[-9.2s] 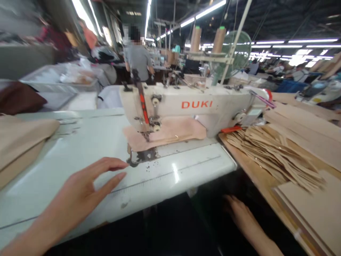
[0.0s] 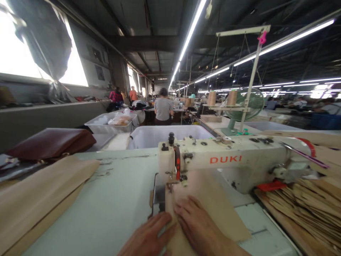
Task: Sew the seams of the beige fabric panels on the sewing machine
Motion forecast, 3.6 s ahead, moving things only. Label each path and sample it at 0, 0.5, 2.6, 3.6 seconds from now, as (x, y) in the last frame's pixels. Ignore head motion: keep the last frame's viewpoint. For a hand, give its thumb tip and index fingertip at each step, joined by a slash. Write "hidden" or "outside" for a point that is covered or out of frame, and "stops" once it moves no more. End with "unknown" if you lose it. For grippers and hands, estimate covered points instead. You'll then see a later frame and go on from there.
beige fabric panel: (205, 206) (202, 196) (195, 197) (217, 208)
left hand: (170, 250)/(184, 232) (165, 230)/(181, 209) (170, 216)/(176, 197) (165, 223)/(170, 195)
right hand: (183, 219)/(172, 214) (182, 209)/(172, 199) (181, 181)/(180, 183) (178, 205)/(174, 190)

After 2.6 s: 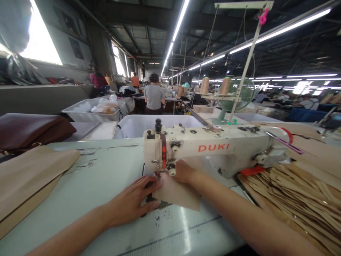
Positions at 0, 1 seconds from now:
beige fabric panel: (182, 183) (202, 192)
left hand: (156, 203)/(163, 185) (152, 208)/(158, 183)
right hand: (169, 169)/(168, 171) (165, 191)/(162, 178)

